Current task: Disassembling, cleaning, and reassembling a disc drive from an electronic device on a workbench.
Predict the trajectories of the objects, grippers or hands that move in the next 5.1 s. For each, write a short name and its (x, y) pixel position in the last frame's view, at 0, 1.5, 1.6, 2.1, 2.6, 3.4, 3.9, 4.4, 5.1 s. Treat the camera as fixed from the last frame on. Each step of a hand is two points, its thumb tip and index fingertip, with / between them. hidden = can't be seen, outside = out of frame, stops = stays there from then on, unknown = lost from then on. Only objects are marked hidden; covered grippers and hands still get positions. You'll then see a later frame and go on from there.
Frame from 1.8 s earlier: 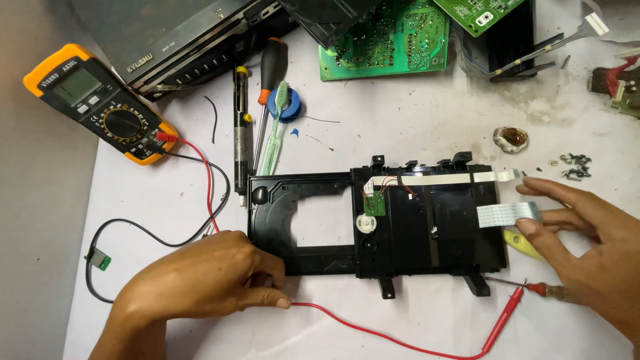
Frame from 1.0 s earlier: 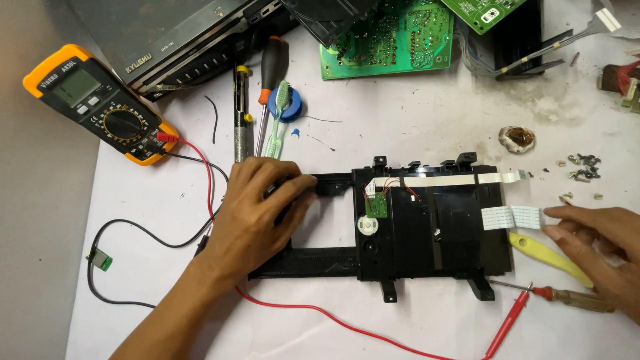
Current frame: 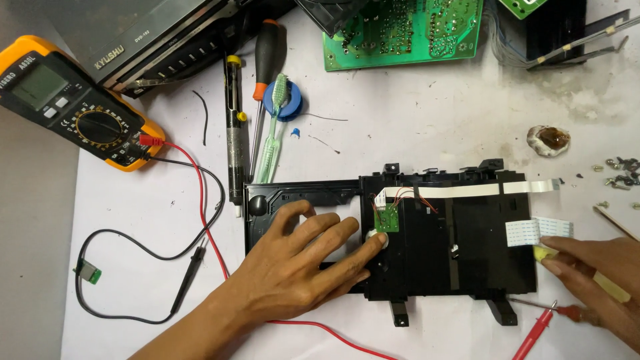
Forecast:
black disc drive mechanism: (402, 237) (402, 237) (402, 237) (397, 241) (393, 232) (415, 230) (422, 224) (400, 218) (388, 217)
left hand: (371, 269)/(381, 239) (363, 280)/(350, 268) (363, 281)/(350, 267) (273, 183)/(238, 228) (308, 208)/(284, 180) (282, 223)/(244, 221) (290, 288)/(271, 306) (308, 293)/(288, 285) (260, 189)/(247, 154)
right hand: (552, 252)/(554, 253) (550, 284)/(541, 252) (551, 277)/(551, 253) (545, 290)/(544, 258) (540, 254)/(554, 209) (558, 277)/(597, 227) (598, 254)/(579, 252) (583, 267)/(566, 234) (555, 264)/(552, 199)

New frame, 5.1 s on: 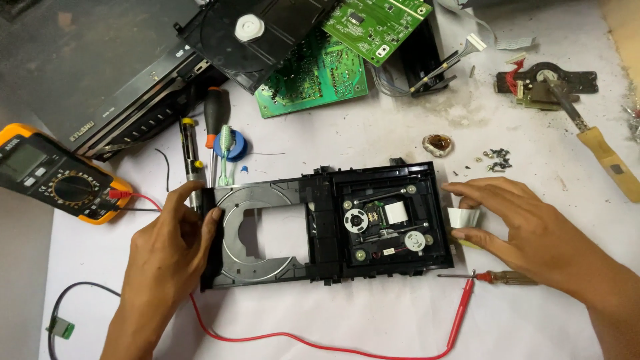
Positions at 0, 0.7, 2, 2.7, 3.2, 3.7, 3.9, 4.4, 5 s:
black disc drive mechanism: (335, 226) (339, 232) (341, 228) (340, 226) (340, 228) (353, 226) (353, 227) (352, 226) (360, 225)
left hand: (217, 216)/(203, 190) (221, 221)/(201, 211) (225, 221)/(205, 207) (225, 221)/(205, 204) (231, 221)/(212, 203) (253, 233)/(246, 203) (230, 229)/(216, 243) (256, 245)/(245, 257) (277, 250)/(267, 259)
right hand: (462, 236)/(446, 185) (454, 223)/(457, 208) (472, 204)/(463, 191) (448, 213)/(449, 193) (446, 218)/(444, 194) (444, 216)/(443, 198) (443, 212)/(442, 195) (442, 215)/(441, 199) (441, 218)/(438, 199)

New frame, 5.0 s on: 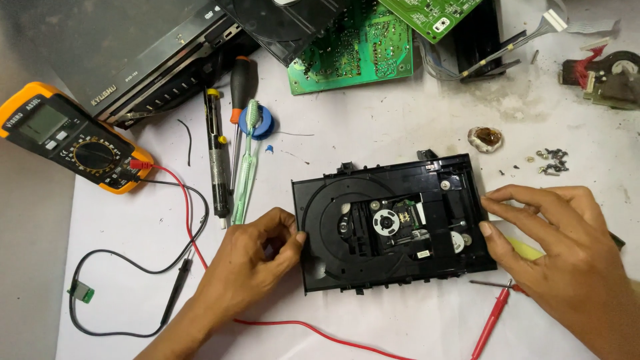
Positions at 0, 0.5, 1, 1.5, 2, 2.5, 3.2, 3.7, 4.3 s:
black disc drive mechanism: (392, 222) (380, 221) (388, 223) (378, 228) (358, 225) (352, 228) (354, 229) (356, 228) (363, 225)
left hand: (300, 240)/(289, 248) (280, 231)/(261, 249) (294, 241)/(280, 251) (273, 238)/(247, 255) (295, 249)/(300, 234) (329, 298)/(329, 264) (327, 278)/(335, 257) (327, 279)/(335, 257) (334, 292)/(337, 229)
right hand: (485, 223)/(485, 203) (483, 221)/(482, 201) (490, 225)/(485, 197) (490, 223)/(495, 194) (379, 228)/(348, 221) (349, 218)/(341, 219) (347, 228)/(337, 225) (347, 209)/(346, 200) (356, 200)/(356, 194)

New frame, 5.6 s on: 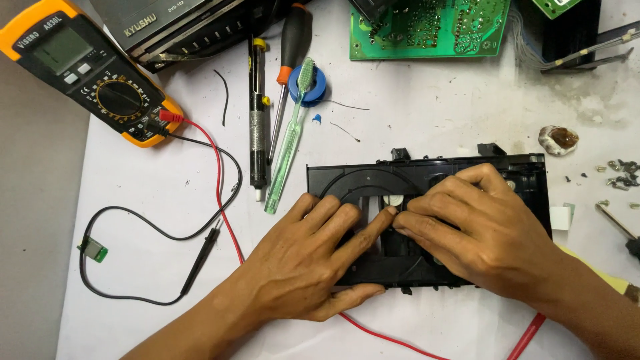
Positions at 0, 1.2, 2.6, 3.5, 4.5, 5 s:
black disc drive mechanism: (428, 222) (428, 223) (421, 223) (406, 223) (410, 222) (414, 225)
left hand: (388, 289)/(393, 208) (388, 283)/(386, 219) (368, 296)/(330, 260) (358, 258)/(303, 255) (383, 299)/(386, 241) (363, 235)/(357, 195)
right hand: (400, 225)/(401, 218) (416, 213)/(411, 203) (512, 154)/(474, 152) (501, 154)/(472, 149) (489, 157)/(479, 150) (572, 188)/(568, 150)

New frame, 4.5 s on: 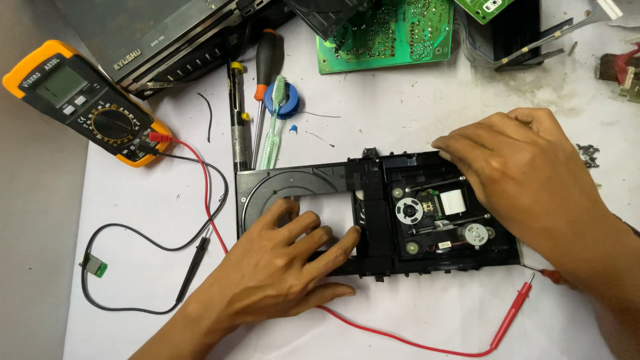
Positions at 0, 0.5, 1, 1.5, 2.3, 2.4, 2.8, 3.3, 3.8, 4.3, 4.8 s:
black disc drive mechanism: (382, 215) (381, 215) (384, 214) (387, 214) (428, 211) (432, 210) (432, 211) (430, 210) (424, 210) stops
left hand: (360, 287)/(358, 232) (336, 228)/(327, 191) (251, 183)/(223, 164) (254, 189)/(231, 168) (348, 240)/(346, 195) (362, 240)/(362, 195) (363, 237)/(365, 197) (359, 227)/(341, 190) (348, 223)/(340, 212) stops
right hand: (452, 150)/(442, 144) (520, 169)/(513, 136) (525, 219)/(518, 210) (525, 220)/(519, 207) (521, 217)/(512, 206) (524, 212)/(511, 203) (518, 213)/(510, 208) (511, 223)/(508, 203) (502, 231)/(507, 204) (418, 278)/(415, 235) (399, 274)/(407, 230)

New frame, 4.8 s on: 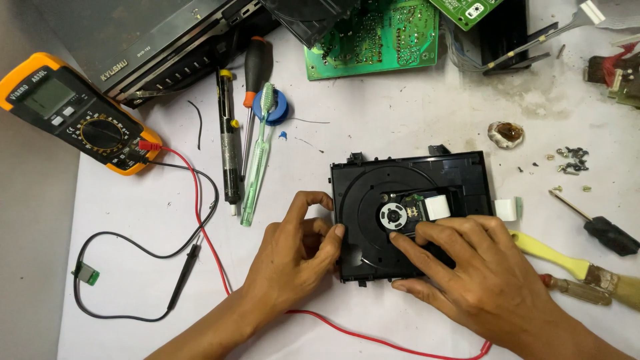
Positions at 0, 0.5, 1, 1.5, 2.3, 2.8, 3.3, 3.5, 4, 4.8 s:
black disc drive mechanism: (412, 216) (413, 215) (414, 216) (417, 215) (413, 216) (413, 217) (413, 217) (412, 217) (411, 216) (397, 216)
left hand: (340, 230)/(332, 215) (343, 229)/(333, 219) (334, 226)/(333, 212) (342, 224)/(333, 219) (343, 220)/(333, 229) (338, 223)/(330, 230) (338, 223)/(330, 230) (337, 223)/(328, 227) (342, 216)/(328, 228) (316, 214)/(311, 223)
right hand: (391, 282)/(398, 238) (394, 286)/(396, 238) (517, 208)/(513, 186) (497, 225)/(491, 202) (400, 282)/(405, 237) (452, 290)/(488, 174) (403, 308)/(396, 235) (402, 304)/(396, 233) (395, 300)/(394, 235) (426, 298)/(433, 214)

